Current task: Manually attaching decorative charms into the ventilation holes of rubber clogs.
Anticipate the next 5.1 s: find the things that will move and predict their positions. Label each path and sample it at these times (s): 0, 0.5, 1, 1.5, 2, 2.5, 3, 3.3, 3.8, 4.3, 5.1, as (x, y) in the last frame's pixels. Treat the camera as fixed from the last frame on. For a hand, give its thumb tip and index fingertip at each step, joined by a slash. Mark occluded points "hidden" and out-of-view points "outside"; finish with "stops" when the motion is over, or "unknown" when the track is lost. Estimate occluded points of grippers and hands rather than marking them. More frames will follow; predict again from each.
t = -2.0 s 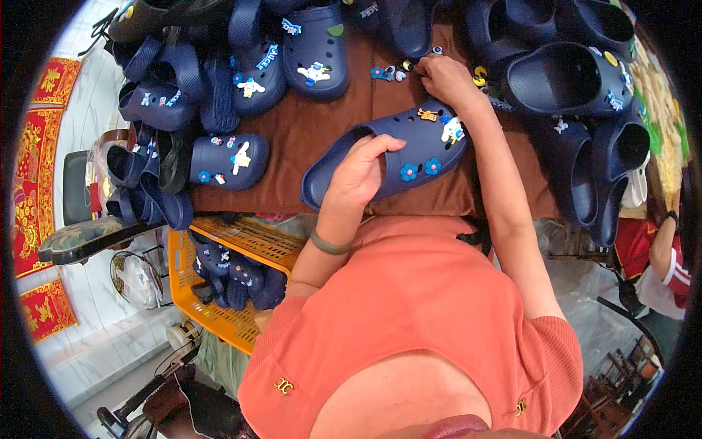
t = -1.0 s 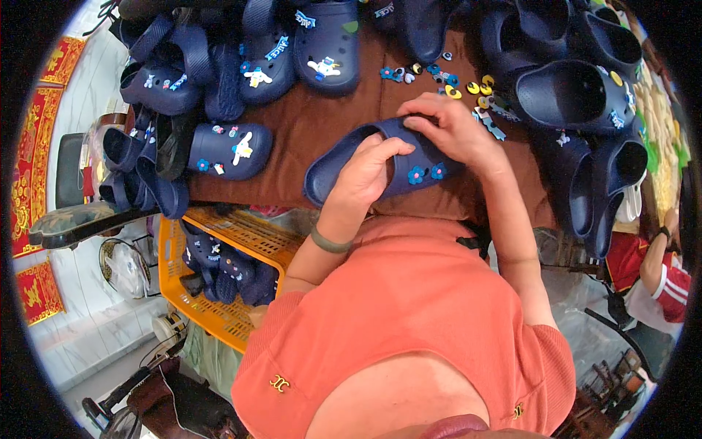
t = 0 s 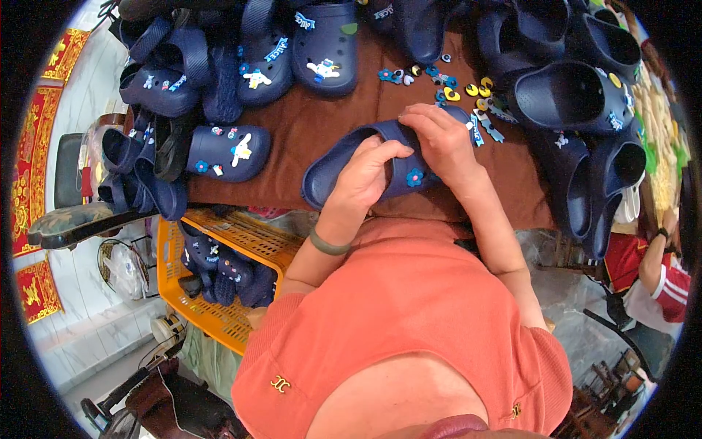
navy clog with blue flower charms: (393, 158) (396, 158) (393, 159) (396, 160) (394, 157) (394, 146) (400, 96) outside outside outside outside
small white rectangular charm: hidden hidden hidden hidden hidden (396, 114) (368, 100) hidden hidden hidden hidden
left hand: (406, 148)/(408, 134) (405, 147)/(409, 135) (402, 145)/(408, 135) (398, 133)/(406, 130) (407, 193)/(398, 179) (416, 175)/(401, 174) (427, 169)/(433, 142) (369, 142)/(386, 129) (383, 131)/(392, 121) (402, 139)/(408, 134) (384, 158)/(373, 83)
right hand: (418, 128)/(409, 116) (412, 124)/(407, 120) (410, 137)/(401, 124) (411, 135)/(400, 117) (406, 136)/(401, 123) (451, 132)/(466, 107) (389, 187)/(419, 131) (442, 2)/outside outside unknown

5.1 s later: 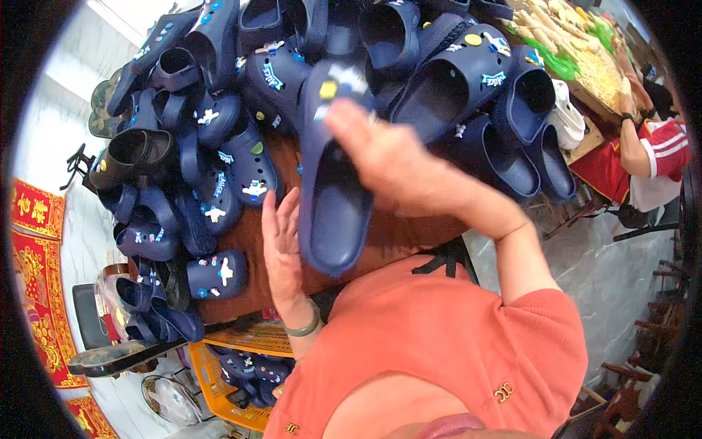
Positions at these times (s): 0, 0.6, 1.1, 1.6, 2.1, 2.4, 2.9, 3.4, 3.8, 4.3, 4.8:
navy rubber clog with open holes: (336, 165) (305, 230) (322, 235) (326, 234) (323, 234) (330, 231) stops
white bunny charm: (349, 78) (311, 177) hidden hidden hidden (363, 186) (378, 187) stops
round green charm: hidden (321, 227) (346, 237) (346, 239) (346, 239) (350, 243) (357, 248) stops
green and white panda charm: hidden (330, 210) (361, 222) (360, 223) (359, 223) (365, 228) (374, 235) stops
round yellow charm: (328, 90) (299, 185) hidden hidden hidden hidden hidden hidden hidden hidden hidden
small pink and blue charm: hidden (286, 203) (316, 200) (316, 202) (315, 201) (322, 204) hidden hidden hidden hidden hidden
left hand: (297, 243)/(278, 191) (280, 242)/(287, 248) (343, 231)/(341, 228) (341, 230)/(340, 222) (342, 228)/(342, 224) (346, 233)/(341, 228) (355, 241)/(353, 241) stops
right hand: (363, 143)/(333, 111) (330, 144)/(327, 138) (316, 195)/(326, 187) (310, 198)/(322, 188) (310, 192)/(327, 184) (332, 154)/(351, 155) (311, 211)/(321, 208) (304, 203)/(320, 198) (302, 207)/(319, 205) (305, 203)/(321, 200) (305, 201)/(324, 200)

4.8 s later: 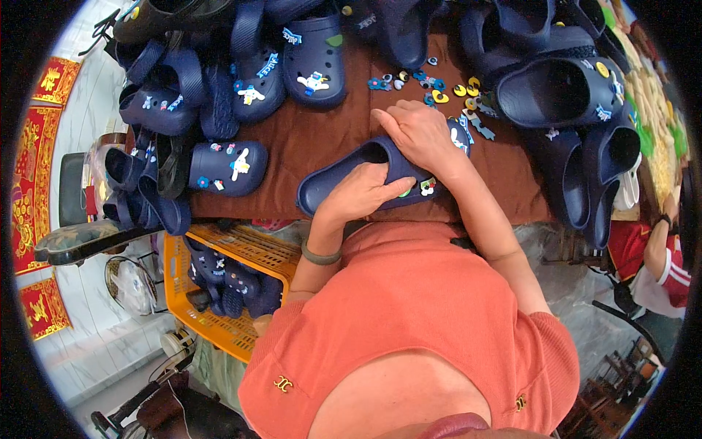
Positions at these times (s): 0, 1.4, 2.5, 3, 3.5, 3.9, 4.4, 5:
navy rubber clog with open holes: (385, 164) (384, 168) (374, 152) (376, 151) (377, 150) (354, 135) stops
white bunny charm: (456, 138) hidden hidden hidden hidden (463, 107) stops
round green charm: (405, 191) (406, 189) (395, 167) (395, 167) (395, 166) (379, 141) stops
green and white panda charm: (428, 187) hidden (417, 161) (417, 161) (417, 161) (407, 147) (395, 129) (397, 131)
left hand: (408, 183)/(402, 182) (412, 178)/(398, 178) (399, 153)/(395, 147) (398, 155)/(396, 150) (400, 154)/(400, 147) (375, 122)/(371, 127) (374, 122)/(370, 126) (377, 128)/(371, 125)
right hand: (374, 118)/(391, 125) (395, 131)/(414, 139) (408, 104)/(423, 104) (409, 102)/(426, 111) (420, 94)/(437, 107) (399, 120)/(397, 103) (394, 140)/(398, 121) (395, 137)/(399, 123)

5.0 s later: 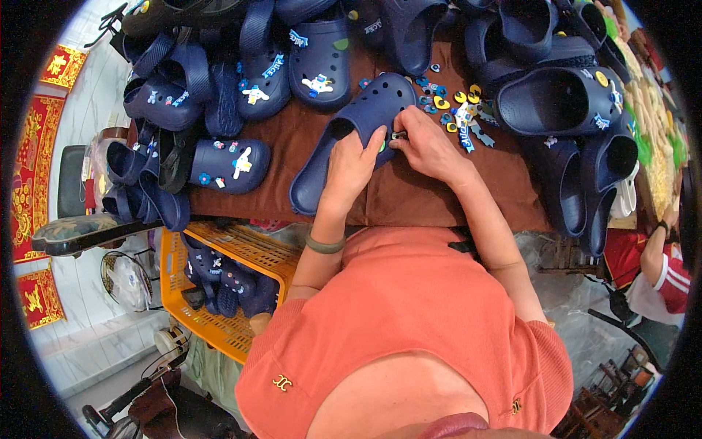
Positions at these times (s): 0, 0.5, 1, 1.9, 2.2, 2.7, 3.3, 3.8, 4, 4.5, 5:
round green charm: (382, 145) (381, 145) (380, 145) (380, 147) (379, 146) (382, 150) (370, 136) (371, 137) stops
green and white panda charm: (398, 135) (399, 135) hidden hidden hidden hidden (388, 121) (387, 118) hidden hidden hidden
left hand: (379, 131)/(372, 128) (384, 135)/(381, 134) (381, 130)/(385, 124) (381, 127)/(387, 119) (380, 125)/(385, 120) (381, 125)/(388, 129) (365, 114)/(375, 114) (373, 122)/(376, 111) (374, 120)/(376, 109) (380, 126)/(376, 119) (371, 116)/(364, 131)
right hand: (396, 141)/(400, 127) (395, 144)/(403, 128) (385, 122)/(393, 124) (389, 125)/(400, 131) (384, 126)/(397, 132) (387, 131)/(402, 139) (394, 128)/(393, 116) (390, 119)/(393, 114) (386, 122)/(388, 113) (423, 98)/(421, 95) (399, 131)/(404, 114)

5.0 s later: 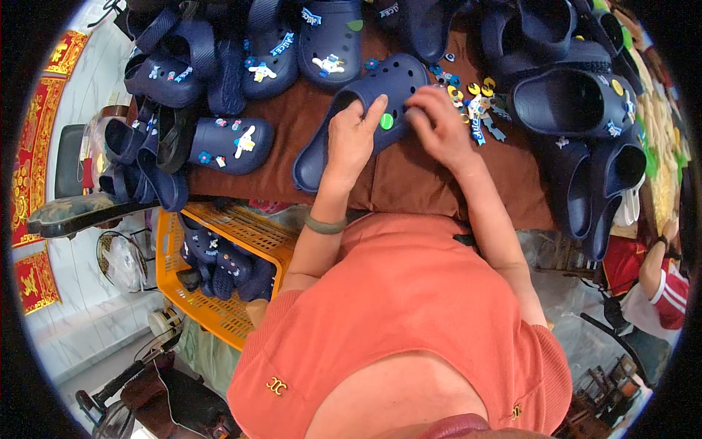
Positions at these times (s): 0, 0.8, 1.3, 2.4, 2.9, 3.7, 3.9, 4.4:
round green charm: (386, 121) (382, 118) hidden hidden hidden (403, 133) (409, 133) (425, 134)
left hand: (383, 100)/(373, 115) (372, 94)/(375, 109) (372, 93)/(370, 118) (376, 99)/(364, 128) (377, 100)/(374, 122) (390, 107)/(382, 128) (381, 102)/(374, 125) (373, 97)/(373, 113)
right hand: (410, 118)/(416, 101) (383, 124)/(380, 106) (387, 127)/(381, 110) (388, 129)/(396, 122) (383, 137)/(392, 128) (398, 132)/(409, 131) (398, 132)/(409, 131) (430, 124)/(434, 123)

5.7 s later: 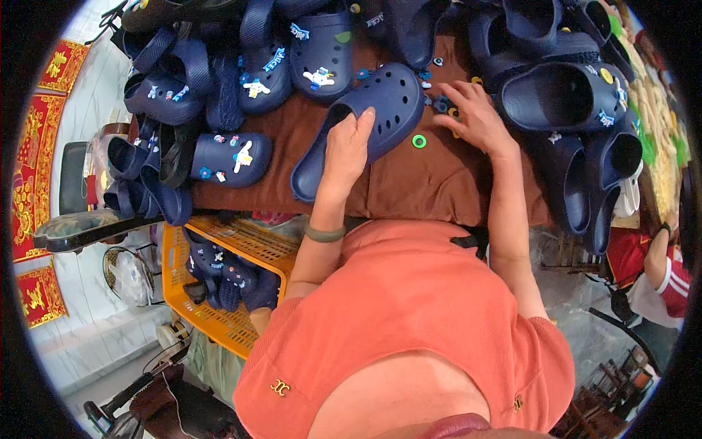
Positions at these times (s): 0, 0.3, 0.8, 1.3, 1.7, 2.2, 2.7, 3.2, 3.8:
navy clog with yellow and lettered charms: (564, 97) (564, 97) (564, 97) (564, 97) (564, 97) (564, 97) (557, 99) (545, 94) (542, 99)
white bunny charm: hidden hidden hidden hidden hidden hidden hidden (416, 81) (404, 88)
left hand: (370, 110)/(370, 115) (369, 108)/(367, 126) (368, 123)/(367, 139) (369, 125)/(362, 146) (371, 123)/(364, 145) (372, 123)/(367, 141) (373, 123)/(366, 143) (374, 125)/(368, 143) (374, 123)/(377, 131)
right hand: (449, 114)/(442, 93) (455, 112)/(452, 97) (458, 99)/(459, 85) (468, 122)/(460, 100) (461, 144)/(455, 111) (455, 108)/(464, 95) (450, 103)/(451, 88) (418, 90)/(422, 79) (410, 100)/(409, 82)

